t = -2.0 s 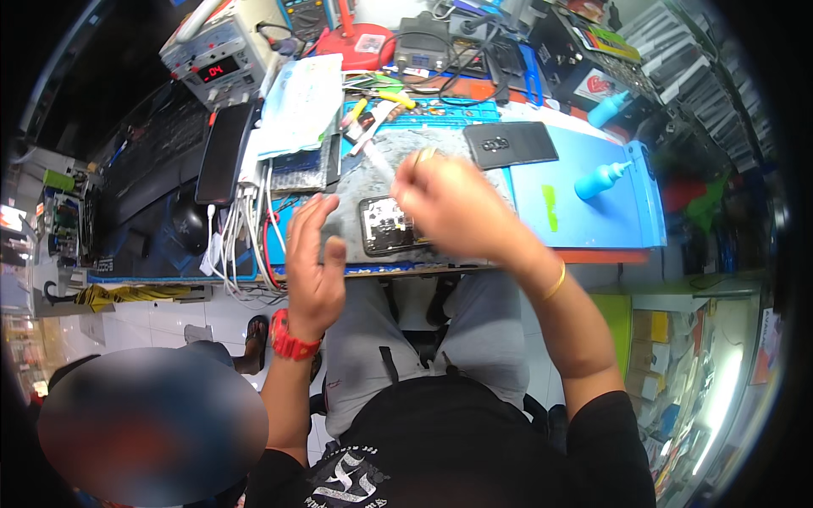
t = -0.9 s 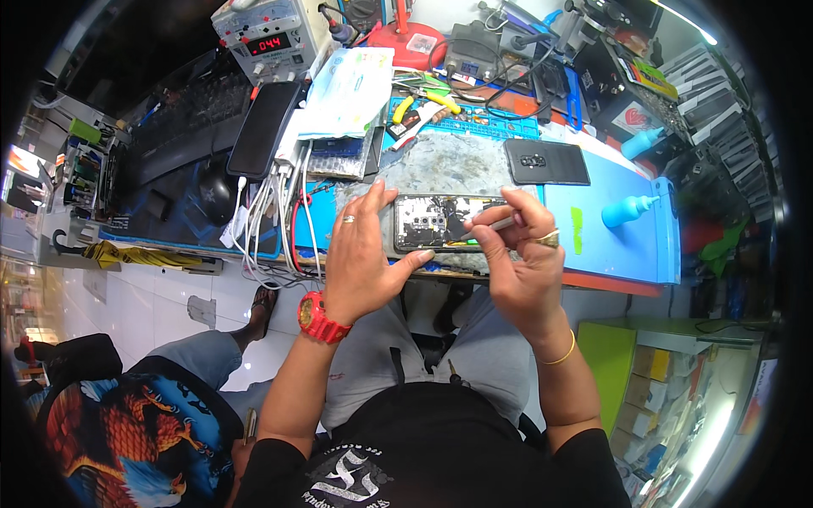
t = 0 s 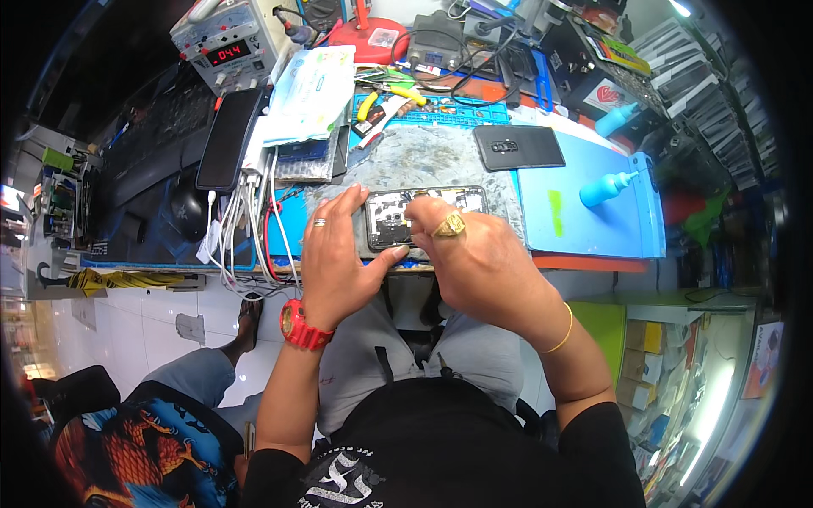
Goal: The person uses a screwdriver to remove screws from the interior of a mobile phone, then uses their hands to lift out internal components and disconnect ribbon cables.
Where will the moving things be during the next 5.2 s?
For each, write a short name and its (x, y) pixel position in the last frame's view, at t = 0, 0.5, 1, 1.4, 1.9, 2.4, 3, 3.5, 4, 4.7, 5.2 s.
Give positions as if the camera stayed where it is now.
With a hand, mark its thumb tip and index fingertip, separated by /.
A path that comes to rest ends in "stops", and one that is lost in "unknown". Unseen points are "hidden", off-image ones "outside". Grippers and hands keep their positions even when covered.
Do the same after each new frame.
silver precision screwdriver: (417, 230) (432, 235) (450, 219) (445, 222) (456, 219) (440, 135) (464, 146) (463, 190) (425, 189) (439, 175) (431, 183)
left hand: (398, 251)/(358, 188) (398, 250)/(355, 187) (401, 252)/(355, 184) (402, 251)/(357, 182) (402, 253)/(360, 186) (381, 188)/(384, 168) (395, 221)/(381, 171) (399, 253)/(361, 172) stops
right hand: (417, 236)/(416, 221) (419, 243)/(427, 224) (435, 228)/(444, 199) (432, 232)/(443, 204) (438, 228)/(450, 195) (423, 135)/(447, 114) (445, 143)/(471, 120) (441, 196)/(457, 163) (410, 199)/(420, 176) (425, 188)/(428, 164) (414, 190)/(425, 162)

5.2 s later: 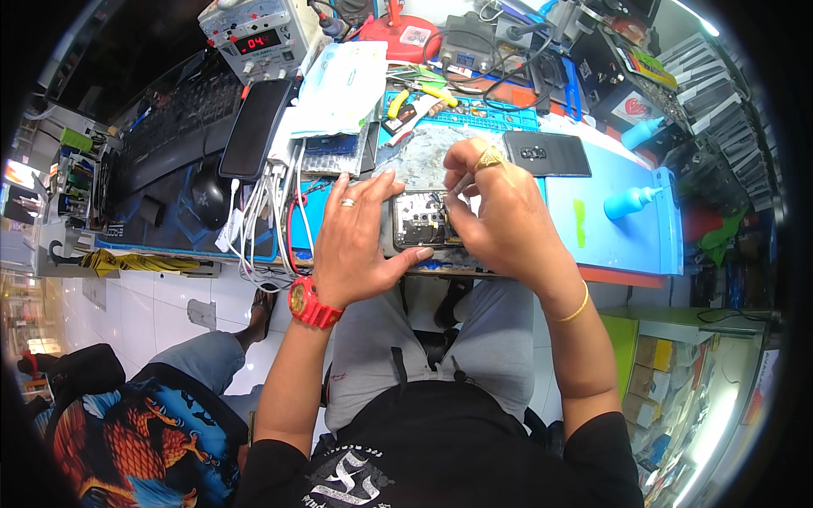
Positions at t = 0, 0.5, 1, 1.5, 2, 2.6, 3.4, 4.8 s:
silver precision screwdriver: (461, 185) (487, 166) (485, 186) (467, 174) (467, 181) (469, 174) (454, 146) (472, 178)
left hand: (425, 253)/(391, 169) (434, 255)/(395, 175) (429, 255)/(397, 174) (428, 255)/(397, 173) (428, 256)/(398, 172) (427, 257)/(395, 174) (444, 249)/(398, 171) (439, 264)/(424, 200)
right hand: (443, 191)/(457, 163) (466, 172)/(485, 143) (462, 195)/(478, 164) (448, 183)/(456, 151) (460, 193)/(456, 160) (455, 189)/(457, 150) (438, 148)/(457, 125) (457, 183)/(467, 150)

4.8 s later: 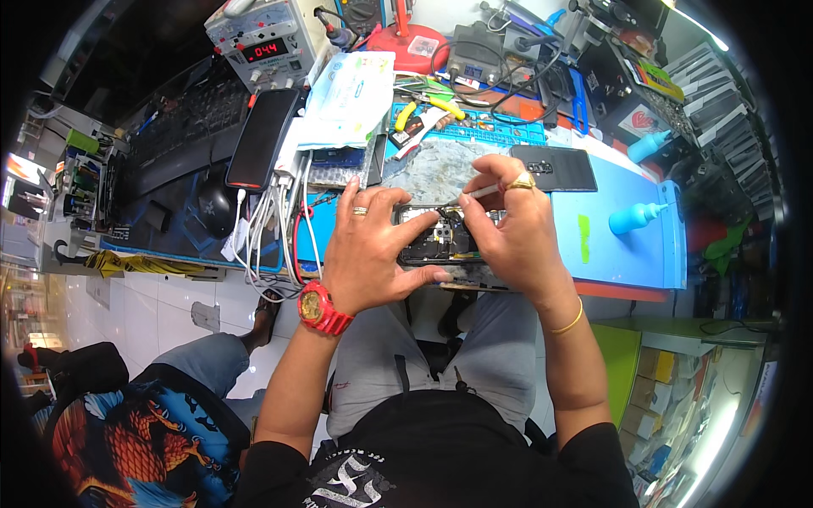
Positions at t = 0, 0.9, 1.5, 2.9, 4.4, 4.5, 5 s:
silver precision screwdriver: (478, 194) (456, 177) (449, 184) (460, 177) (467, 156) (470, 156) (475, 184)
left hand: (443, 279)/(430, 214) (446, 282)/(435, 219) (444, 281)/(433, 220) (448, 281)/(437, 216) (422, 187)/(414, 182) (422, 187)/(418, 182) (426, 242)/(397, 175)
right hand: (463, 200)/(473, 166) (443, 187)/(451, 164) (437, 190)/(444, 160) (441, 188)/(451, 154) (449, 157)/(468, 124) (453, 158)/(472, 124) (453, 190)/(466, 157)

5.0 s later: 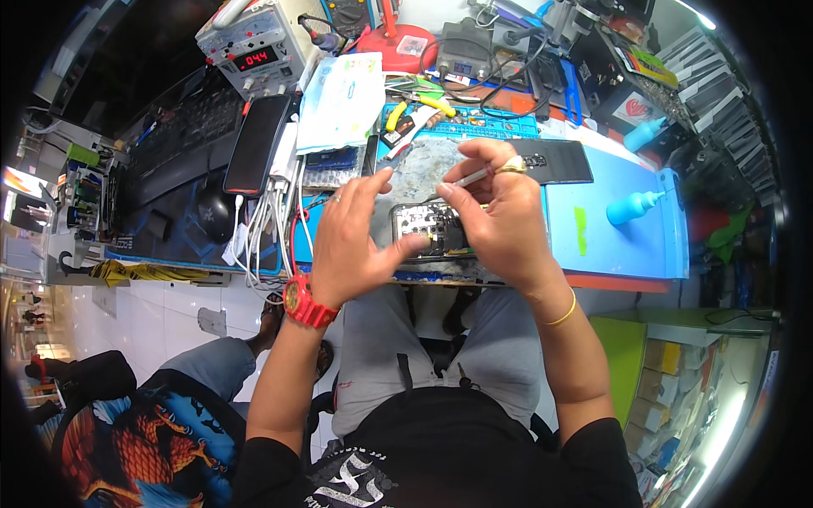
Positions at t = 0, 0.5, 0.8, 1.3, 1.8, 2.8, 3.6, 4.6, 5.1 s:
silver precision screwdriver: (466, 180) (438, 180) (420, 185) (416, 171) (420, 180) (444, 165) (451, 181) (414, 184) (412, 181)
left hand: (421, 240)/(390, 175) (424, 269)/(388, 174) (423, 269)/(389, 175) (425, 269)/(391, 175) (424, 270)/(392, 177) (431, 274)/(386, 174) (429, 278)/(391, 175) (423, 270)/(391, 174) (424, 267)/(391, 179)
right hand: (445, 187)/(457, 154) (421, 188)/(424, 157) (406, 190)/(406, 162) (412, 181)/(404, 158) (420, 194)/(409, 159) (430, 169)/(442, 138) (434, 183)/(450, 155) (404, 193)/(399, 169) (412, 187)/(405, 170)

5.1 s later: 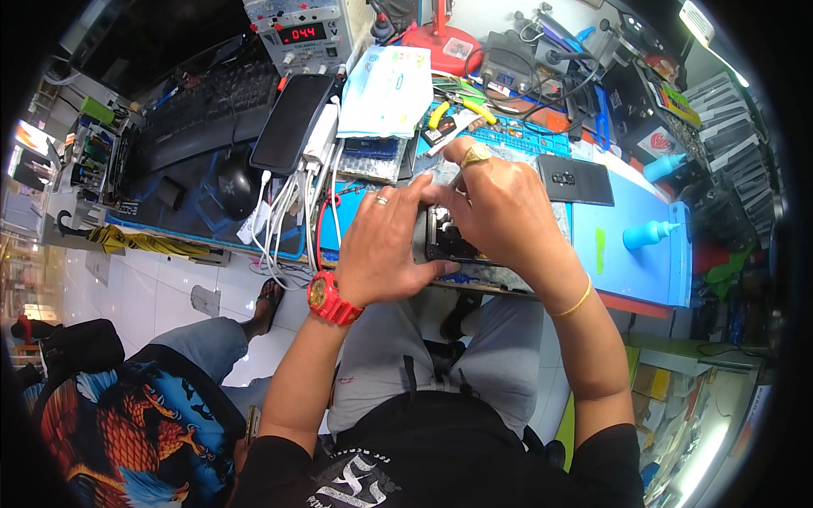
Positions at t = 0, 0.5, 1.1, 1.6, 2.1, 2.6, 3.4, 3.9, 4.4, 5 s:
silver precision screwdriver: (453, 180) (456, 177) (456, 178) (470, 168) (472, 163) (494, 221) hidden hidden (451, 239) (473, 225)
left hand: (448, 268)/(429, 176) (445, 268)/(428, 171) (448, 269)/(429, 170) (454, 254)/(421, 176) (467, 261)/(427, 190) (454, 270)/(436, 199) (437, 248)/(436, 205) (442, 254)/(438, 204) (440, 255)/(438, 201) (453, 259)/(432, 198)
right hand: (453, 186)/(449, 168) (444, 188)/(454, 154) (440, 185)/(449, 156) (455, 173)/(469, 136) (457, 164)/(474, 133) (469, 226)/(488, 189) (428, 267)/(429, 242) (449, 252)/(438, 231) (439, 248)/(443, 218) (458, 235)/(467, 198)

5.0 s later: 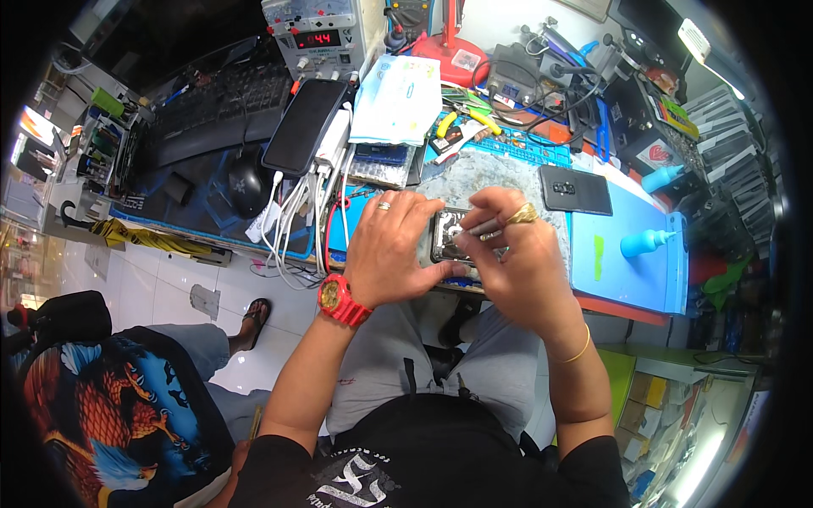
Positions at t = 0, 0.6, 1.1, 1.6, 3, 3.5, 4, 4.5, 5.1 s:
silver precision screwdriver: (478, 230) (473, 191) (498, 232) (476, 237) (478, 228) (475, 230) (487, 222) (487, 203) (501, 223)
left hand: (457, 264)/(438, 204) (426, 213)/(421, 209) (461, 262)/(437, 203) (452, 269)/(439, 211) (453, 268)/(442, 211) (454, 266)/(439, 196) (438, 237)/(432, 200) (421, 215)/(428, 199) (417, 213)/(425, 195)
right hand: (463, 239)/(473, 204) (457, 194)/(471, 164) (483, 235)/(496, 207) (453, 248)/(471, 226) (461, 242)/(468, 211) (466, 234)/(477, 203) (470, 232)/(482, 204) (473, 209)/(485, 180) (481, 229)/(493, 200)

